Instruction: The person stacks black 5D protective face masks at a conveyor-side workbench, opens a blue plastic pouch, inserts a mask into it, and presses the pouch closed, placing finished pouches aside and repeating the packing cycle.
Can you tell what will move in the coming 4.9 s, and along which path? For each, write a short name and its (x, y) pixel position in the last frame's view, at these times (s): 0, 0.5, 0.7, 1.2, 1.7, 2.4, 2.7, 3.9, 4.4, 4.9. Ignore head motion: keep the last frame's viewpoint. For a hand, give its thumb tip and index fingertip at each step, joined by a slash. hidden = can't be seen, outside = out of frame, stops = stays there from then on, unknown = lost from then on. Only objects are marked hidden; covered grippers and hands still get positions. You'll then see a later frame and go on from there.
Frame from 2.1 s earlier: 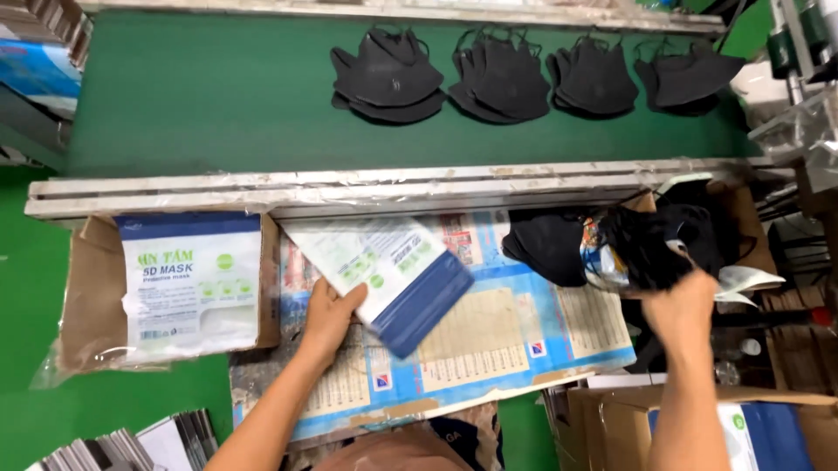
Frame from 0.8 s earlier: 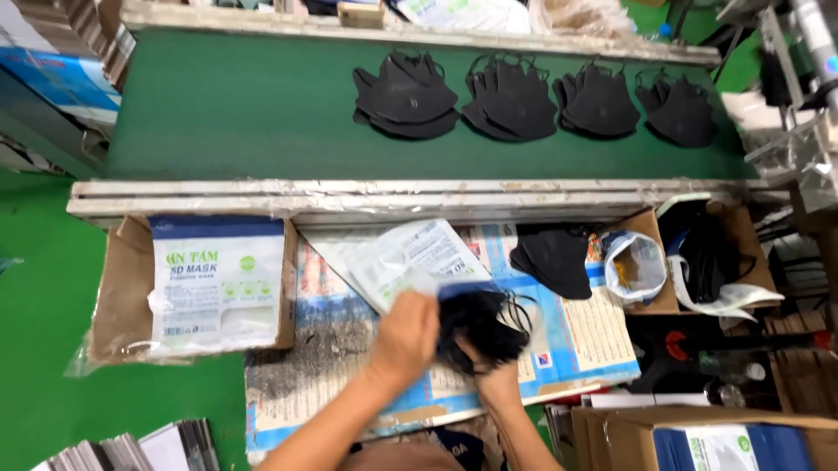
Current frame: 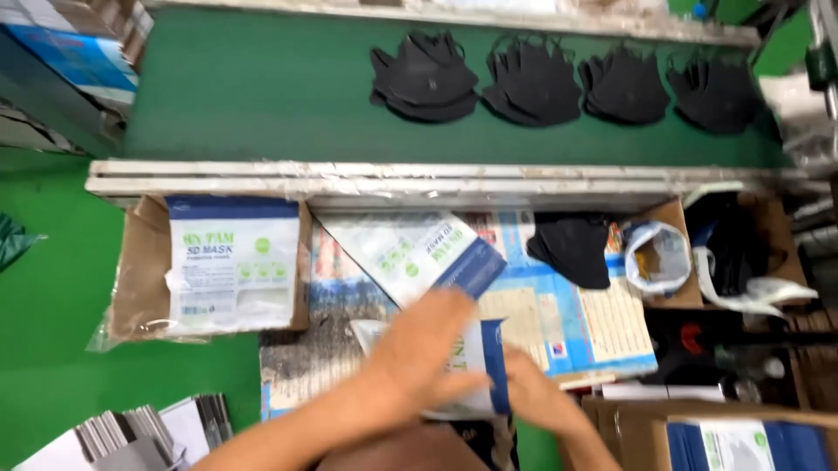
stack of black face masks: (423, 81) (423, 81) (423, 81) (360, 42) (301, 142) (444, 374) (445, 382) (519, 309) (532, 329) hidden
blue and white mask pouch: (439, 366) (437, 373) (420, 364) (225, 253) (206, 254) stops
blue and white mask pouch: (419, 259) (419, 259) (419, 259) (419, 259) (419, 259) (419, 259) (419, 259) (418, 255) (433, 276) (443, 360)
left hand: (487, 376)/(472, 318) (453, 352)/(447, 346) (427, 338)/(417, 339) (158, 186)/(140, 189) (286, 212)/(258, 179) (418, 418)/(432, 355) (433, 386)/(440, 360) (448, 292)/(443, 290) (476, 338)/(469, 325) (498, 401)/(497, 365)
right hand: (469, 375)/(457, 352) (466, 356)/(466, 348) (466, 367)/(464, 361) (327, 118)/(351, 37) (352, 177)/(351, 154) (461, 388)/(463, 349) (446, 384)/(450, 348) (483, 317)/(486, 297) (480, 340)/(481, 321) (473, 375)/(473, 364)

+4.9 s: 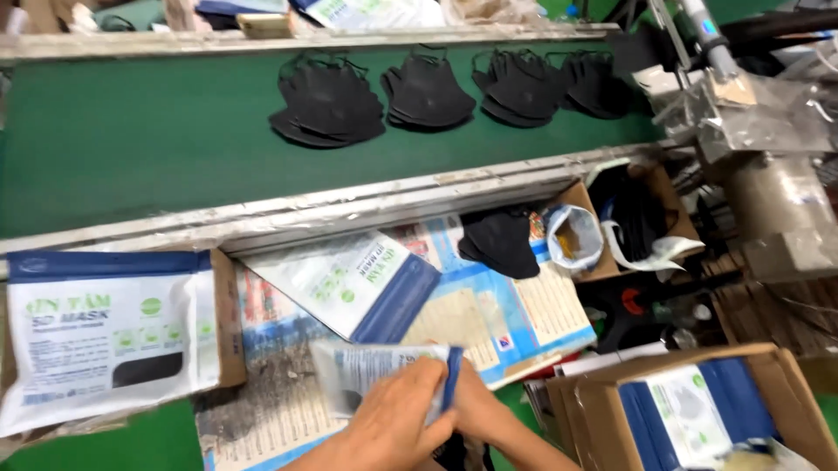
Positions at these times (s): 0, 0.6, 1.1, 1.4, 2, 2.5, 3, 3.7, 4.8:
stack of black face masks: (327, 106) (327, 106) (327, 106) (327, 106) (210, 110) (366, 376) (398, 417) (414, 369) hidden
blue and white mask pouch: (389, 379) (406, 401) (323, 393) (171, 326) (74, 286) (104, 315) stops
blue and white mask pouch: (354, 285) (354, 285) (354, 285) (354, 285) (354, 285) (354, 285) (354, 285) (351, 281) (369, 372)
left hand: (445, 408)/(439, 373) (417, 392)/(406, 387) (329, 361)/(322, 351) (132, 273)/(122, 275) (100, 241)/outside (356, 389)/(341, 339) (387, 410)/(383, 375) (384, 321)/(380, 314) (410, 402)/(407, 385)
right hand: (424, 389)/(422, 379) (427, 396)/(430, 390) (383, 376)/(385, 368) (284, 265)/(287, 242) (233, 130)/(227, 103) (378, 406)/(382, 338) (401, 399)/(401, 352) (426, 368)/(427, 342) (423, 404)/(417, 377)

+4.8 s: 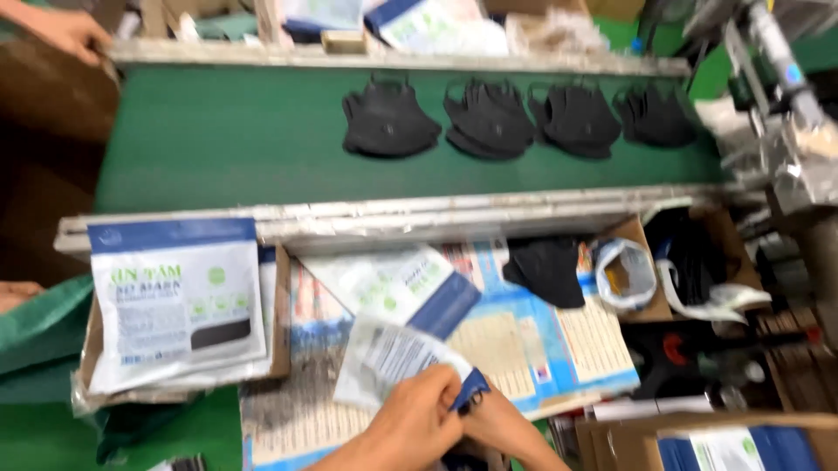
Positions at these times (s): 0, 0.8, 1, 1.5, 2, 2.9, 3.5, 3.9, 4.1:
stack of black face masks: (389, 122) (389, 122) (389, 122) (360, 94) (332, 202) (434, 428) (480, 352) (456, 375) (501, 337)
blue and white mask pouch: (406, 366) (431, 389) (397, 372) (172, 310) (161, 315) stops
left hand: (449, 401)/(448, 384) (429, 375)/(425, 371) (390, 345)/(383, 342) (110, 245)/(108, 253) (272, 265)/(249, 233) (425, 427)/(426, 390) (426, 336)/(423, 317) (421, 316)/(416, 316) (430, 321)/(425, 321)
right hand: (457, 404)/(453, 377) (457, 395)/(455, 386) (447, 380)/(445, 372) (334, 144)/(350, 74) (330, 235)/(340, 201) (440, 415)/(446, 372) (480, 375)/(476, 343) (473, 380)/(475, 343) (476, 348)/(478, 328)

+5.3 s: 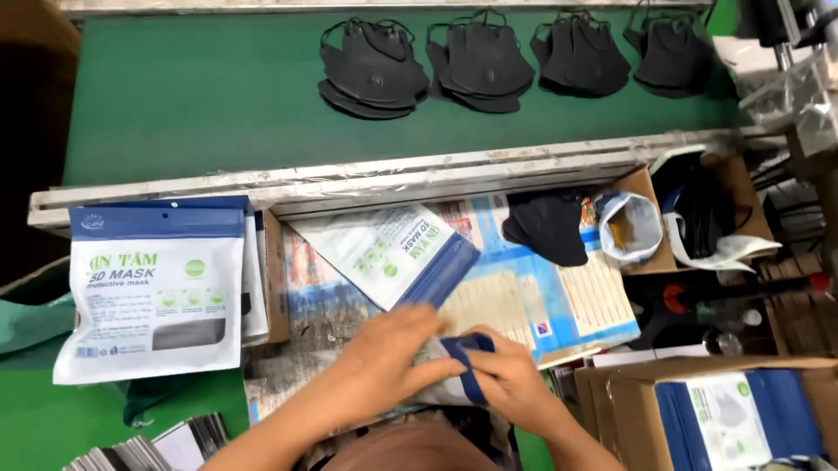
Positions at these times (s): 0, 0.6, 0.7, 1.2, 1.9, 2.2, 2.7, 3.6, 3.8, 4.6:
stack of black face masks: (373, 72) (373, 72) (373, 72) (358, 63) (370, 273) (407, 362) (431, 388) (473, 355) (492, 310) hidden
blue and white mask pouch: (432, 370) (444, 386) (422, 371) (111, 120) (157, 301) stops
blue and white mask pouch: (390, 258) (390, 258) (390, 258) (390, 258) (390, 258) (390, 258) (390, 258) (394, 268) (396, 271) (419, 343)
left hand: (462, 375)/(451, 335) (443, 358)/(434, 359) (412, 337)/(406, 337) (17, 115)/(47, 135) (360, 298)/(350, 273) (396, 383)/(385, 323) (426, 398)/(430, 373) (423, 306)/(421, 298) (433, 310)/(432, 302) (474, 387)/(466, 369)
right hand: (469, 375)/(461, 357) (475, 386)/(477, 375) (479, 375)/(476, 360) (321, 120)/(331, 40) (416, 330)/(409, 243) (437, 402)/(427, 352) (433, 392)/(431, 347) (475, 357)/(480, 333) (467, 323)/(470, 301) (472, 384)/(468, 353)

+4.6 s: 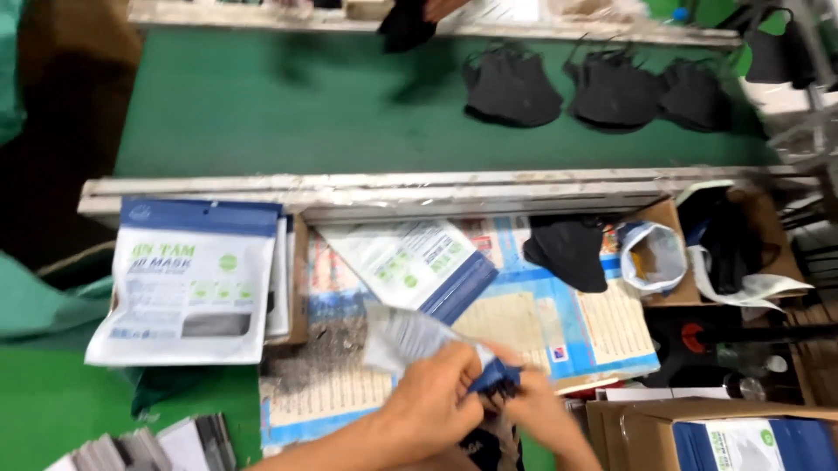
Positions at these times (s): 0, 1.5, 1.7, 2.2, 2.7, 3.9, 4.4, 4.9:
stack of black face masks: (512, 89) (512, 89) (512, 89) (429, 85) (406, 278) (461, 424) (527, 316) (494, 313)
blue and white mask pouch: (432, 347) (443, 375) (376, 300) (182, 287) stops
left hand: (485, 394)/(477, 376) (431, 326)/(424, 325) (332, 224)/(328, 243) (214, 234)/(213, 221) (392, 302)/(384, 276) (443, 426)/(457, 388) (439, 317)/(438, 299) (441, 314)/(441, 303)
right hand: (481, 393)/(479, 361) (517, 383)/(516, 363) (489, 302)/(502, 246) (394, 114)/(413, 59) (433, 332)/(433, 250) (458, 404)/(457, 364) (502, 331)/(497, 323) (473, 331)/(477, 315)

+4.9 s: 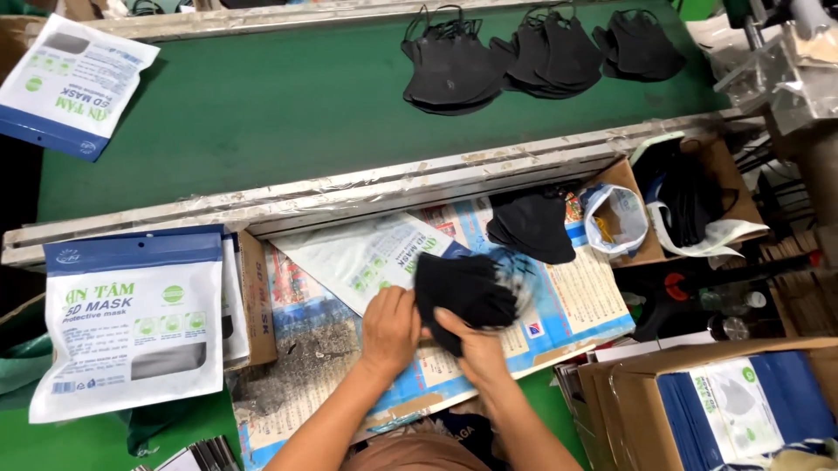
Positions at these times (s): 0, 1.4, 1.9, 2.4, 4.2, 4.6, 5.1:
blue and white mask pouch: (373, 264) (455, 399) (397, 397) (434, 380) hidden hidden hidden
left hand: (412, 303)/(410, 293) (464, 382)/(461, 370) (444, 352)/(436, 350) (446, 371)/(436, 357) unknown
right hand: (447, 315)/(449, 299) (494, 376)/(494, 353) unknown

